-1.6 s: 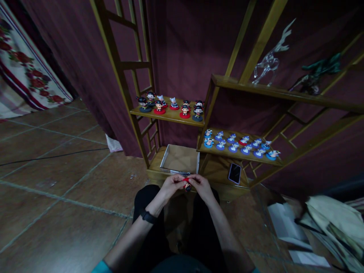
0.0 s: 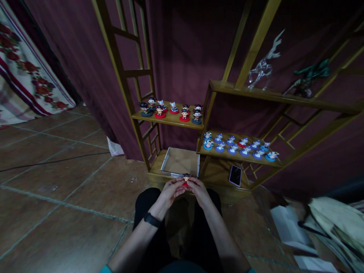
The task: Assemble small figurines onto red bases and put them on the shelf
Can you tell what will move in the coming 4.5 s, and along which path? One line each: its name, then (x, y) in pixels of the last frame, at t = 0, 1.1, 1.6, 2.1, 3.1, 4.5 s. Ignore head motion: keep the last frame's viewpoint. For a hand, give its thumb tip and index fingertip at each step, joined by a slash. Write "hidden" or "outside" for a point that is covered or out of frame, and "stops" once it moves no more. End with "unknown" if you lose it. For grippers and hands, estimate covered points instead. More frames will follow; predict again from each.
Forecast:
left hand: (185, 182)/(185, 180) (183, 179)/(184, 179) (183, 180)/(183, 177) (183, 180)/(182, 173) stops
right hand: (188, 181)/(186, 180) (187, 183)/(186, 177) (187, 182)/(186, 177) (183, 180)/(184, 172) stops

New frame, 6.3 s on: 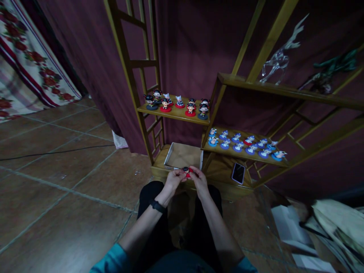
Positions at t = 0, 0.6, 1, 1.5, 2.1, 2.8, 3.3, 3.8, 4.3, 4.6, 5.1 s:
right hand: (190, 172)/(190, 167) (190, 173)/(190, 169) (189, 175)/(190, 168) (191, 173)/(190, 169) (192, 172)/(191, 169) (190, 175)/(189, 172) (191, 175)/(190, 171) (190, 175)/(189, 173) (191, 176)/(189, 173) (191, 176)/(189, 174) (190, 177)/(188, 176)

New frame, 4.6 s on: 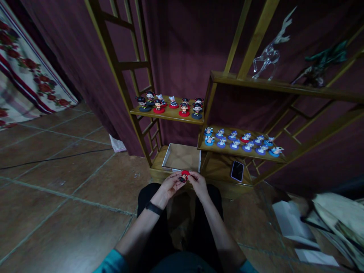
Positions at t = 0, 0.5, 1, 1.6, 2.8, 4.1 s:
small black-haired figurine on red base: (184, 177) (184, 180) (186, 176) (188, 180) (186, 180) (192, 181)
left hand: (182, 176)/(182, 173) (184, 177)/(184, 175) (183, 177)/(184, 175) (186, 178)/(186, 176) (190, 185)/(189, 177) (185, 187)/(190, 178)
right hand: (188, 176)/(187, 175) (188, 178)/(186, 176) (191, 177)/(189, 173) (191, 178)/(188, 175) (190, 180)/(188, 177) (191, 185)/(192, 178)

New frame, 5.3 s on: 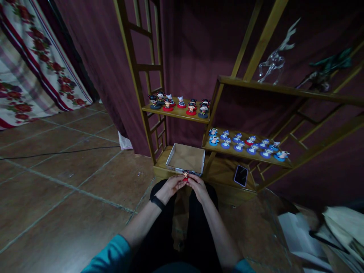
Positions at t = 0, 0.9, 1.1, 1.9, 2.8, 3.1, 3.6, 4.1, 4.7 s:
small black-haired figurine on red base: (185, 177) (183, 169) (182, 168) (184, 167) (182, 167) (185, 167) stops
left hand: (185, 177)/(185, 176) (183, 170)/(182, 168) (183, 170)/(182, 168) (183, 169)/(181, 168) (183, 169)/(182, 167) stops
right hand: (190, 180)/(189, 175) (183, 171)/(185, 168) (183, 171)/(185, 167) (186, 168)/(187, 166) (185, 167)/(186, 166) (188, 166)/(187, 166) (189, 166)/(188, 166) (188, 167)/(188, 167) (188, 169)/(188, 167)

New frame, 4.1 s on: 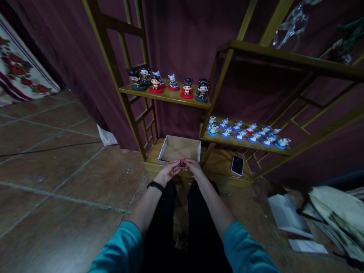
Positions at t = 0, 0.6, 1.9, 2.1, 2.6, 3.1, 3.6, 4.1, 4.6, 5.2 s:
left hand: (180, 163)/(180, 162) (180, 164)/(180, 162) (181, 164)/(180, 161) (182, 164)/(181, 162) (185, 166)/(185, 162) (183, 170)/(184, 160) (181, 168)/(184, 160) (184, 169)/(184, 160) (183, 168)/(185, 164) (182, 166)/(183, 163)

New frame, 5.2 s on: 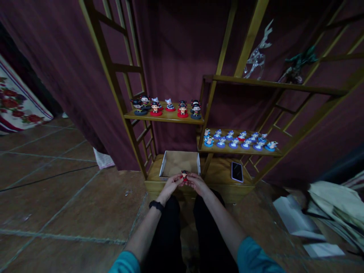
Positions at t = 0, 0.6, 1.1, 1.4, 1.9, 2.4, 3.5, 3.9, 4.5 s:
small black-haired figurine on red base: (185, 177) (182, 180) (182, 181) (181, 181) (182, 180) (182, 180) (182, 180) (177, 165) (165, 107)
left hand: (185, 180)/(186, 176) (183, 181)/(182, 177) (182, 181)/(181, 178) (182, 182)/(181, 179) (182, 181)/(182, 180) (182, 180)/(181, 180) (181, 182)/(180, 178) (178, 178)/(177, 176) (175, 179)/(175, 179)
right hand: (187, 178)/(187, 177) (181, 182)/(181, 177) (180, 182)/(181, 179) (180, 182)/(181, 179) (184, 180)/(184, 179) (183, 181)/(184, 179) (182, 181)/(183, 178) (179, 166)/(178, 162) (166, 107)/(166, 105)

